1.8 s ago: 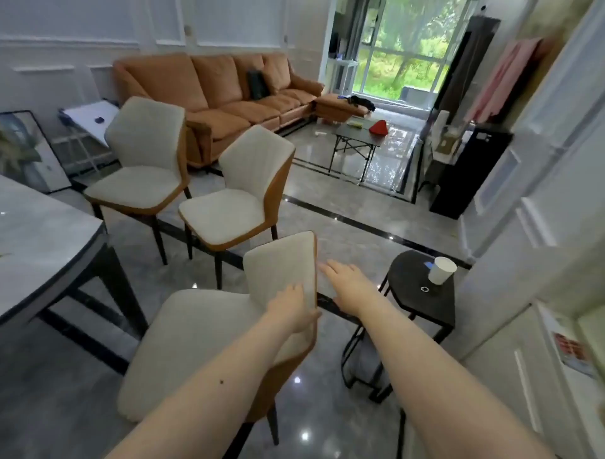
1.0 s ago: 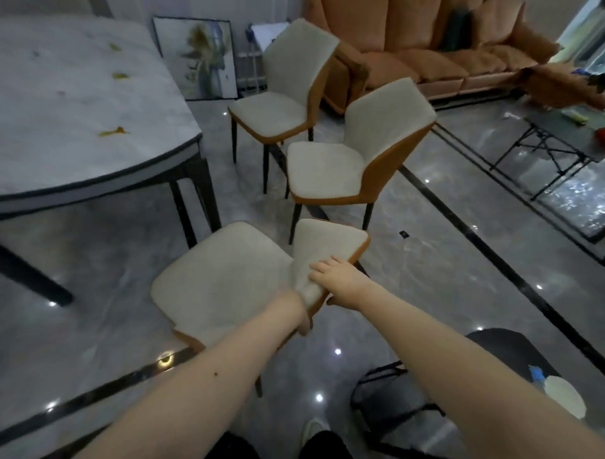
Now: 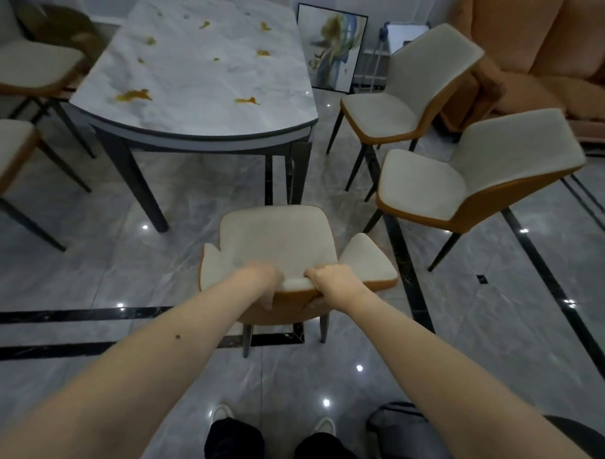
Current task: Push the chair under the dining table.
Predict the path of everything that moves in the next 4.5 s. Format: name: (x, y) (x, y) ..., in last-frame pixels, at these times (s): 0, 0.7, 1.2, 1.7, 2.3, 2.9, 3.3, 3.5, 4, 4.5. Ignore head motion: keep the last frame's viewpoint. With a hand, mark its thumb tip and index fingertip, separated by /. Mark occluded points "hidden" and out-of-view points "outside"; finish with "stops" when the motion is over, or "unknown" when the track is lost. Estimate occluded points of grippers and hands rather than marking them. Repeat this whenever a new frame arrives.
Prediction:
grey and orange dining chair: (288, 265) (250, 261) (220, 247) (205, 226) (200, 208) (192, 200) (295, 184) stops
left hand: (273, 303)/(279, 280) (200, 271)/(205, 262) (163, 255)/(168, 247) (144, 218)/(151, 213) (141, 185)/(147, 173) (232, 194)/(235, 169) (350, 194)/(351, 178) (398, 193)/(399, 180) (485, 176)/(486, 164) (556, 155)/(551, 144)
right hand: (313, 298)/(309, 278) (283, 285)/(281, 264) (248, 262)/(246, 243) (226, 225)/(225, 211) (219, 193)/(219, 179) (266, 195)/(268, 174) (383, 196)/(384, 174) (438, 198)/(438, 180) (525, 182)/(529, 165) (583, 161)/(587, 145)

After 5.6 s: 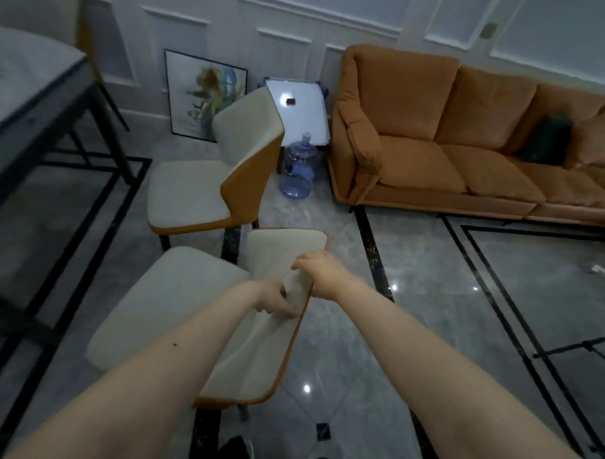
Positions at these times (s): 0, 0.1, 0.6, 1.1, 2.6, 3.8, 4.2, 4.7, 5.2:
grey and orange dining chair: (227, 312) (230, 314) (220, 313) (213, 311) (137, 257) (95, 267) (105, 274) stops
grey and orange dining chair: (222, 175) (222, 175) (222, 175) (222, 175) (222, 175) (222, 175) (222, 156) (217, 160) (216, 153)
left hand: (303, 312)/(283, 299) (302, 312)/(282, 297) (303, 312)/(277, 300) (280, 324)/(259, 315) (148, 236)/(132, 228) (189, 159)/(172, 153) (259, 126)/(238, 119) (261, 131)/(247, 129) (252, 123)/(241, 117)
right hand: (310, 285)/(290, 262) (311, 290)/(289, 269) (306, 291)/(287, 283) (296, 284)/(286, 273) (182, 206)/(173, 200) (201, 146)/(188, 139) (262, 103)/(247, 103) (260, 115)/(247, 111) (254, 101)/(245, 105)

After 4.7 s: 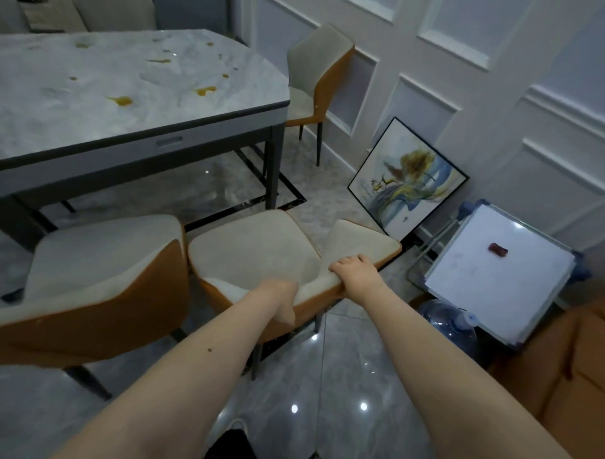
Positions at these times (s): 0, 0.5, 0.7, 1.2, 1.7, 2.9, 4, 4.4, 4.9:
grey and orange dining chair: (99, 293) (99, 293) (99, 293) (99, 293) (99, 293) (91, 299) (121, 272) (129, 258) (129, 258)
grey and orange dining chair: (288, 270) (292, 263) (287, 256) (280, 220) (284, 199) (275, 187) stops
left hand: (296, 322)/(293, 295) (304, 295)/(308, 270) (295, 276)/(300, 252) (282, 218)/(283, 203) (297, 183)/(295, 173) outside (160, 241)/(155, 224) (281, 187)/(279, 174) (374, 149)/(372, 143)
right hand: (340, 287)/(329, 265) (361, 255)/(346, 250) (354, 244)/(340, 240) (338, 195)/(326, 194) (338, 160)/(328, 161) (100, 326)/(78, 291) (214, 220)/(199, 204) (307, 188)/(301, 171) (401, 157)/(398, 144)

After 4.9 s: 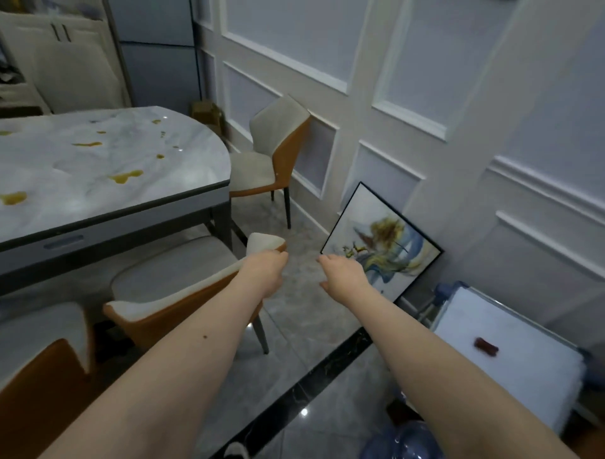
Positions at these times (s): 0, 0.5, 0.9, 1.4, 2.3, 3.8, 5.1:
grey and orange dining chair: (269, 151) (269, 151) (269, 151) (269, 151) (273, 132) (253, 143) (244, 109)
left hand: (281, 271)/(283, 259) (313, 205)/(313, 200) (320, 175)/(320, 172) (318, 139)/(315, 137) (299, 126)/(293, 123) (271, 146)/(264, 145) (252, 93)/(249, 94)
right hand: (321, 277)/(319, 257) (346, 209)/(345, 199) (346, 172)/(343, 165) (333, 132)/(330, 125) (303, 111)/(303, 104) (271, 127)/(274, 114) (260, 90)/(258, 88)

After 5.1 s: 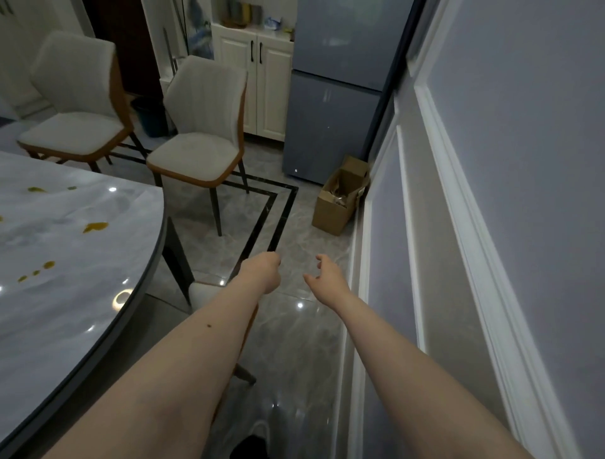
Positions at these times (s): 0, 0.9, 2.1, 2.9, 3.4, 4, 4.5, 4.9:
left hand: (276, 270)/(276, 263) (282, 147)/(279, 148) (246, 68)/(241, 68) (220, 63)/(214, 69) (219, 62)/(216, 78) (218, 65)/(215, 78) (225, 66)/(219, 74) (224, 73)/(224, 77)
right hand: (303, 272)/(317, 255) (299, 143)/(301, 135) (259, 67)/(259, 63) (212, 61)/(202, 60) (210, 72)/(205, 77) (211, 73)/(207, 78) (213, 71)/(209, 73) (210, 72)/(207, 71)

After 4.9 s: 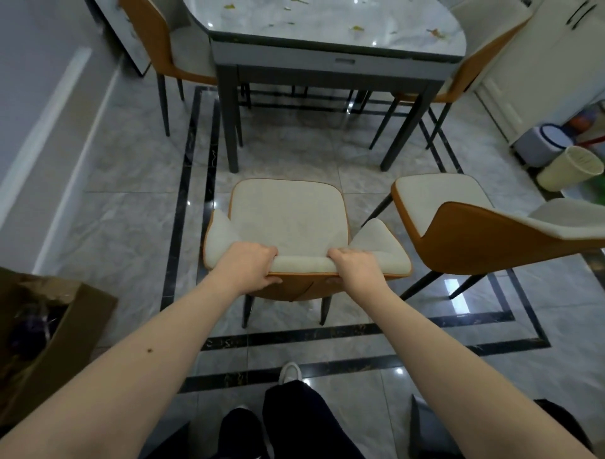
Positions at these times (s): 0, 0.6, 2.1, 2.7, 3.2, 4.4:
grey and orange dining chair: (298, 246) (297, 215) (297, 136) (284, 148) stops
left hand: (284, 274)/(275, 255) (292, 217)/(281, 202) (295, 89)/(287, 81) (331, 95)/(340, 76) (457, 158)/(470, 141) (584, 247)/(575, 230)
right hand: (328, 271)/(328, 257) (329, 216)/(330, 201) (324, 97)/(324, 87) (368, 113)/(369, 93) (492, 177)/(501, 161) outside

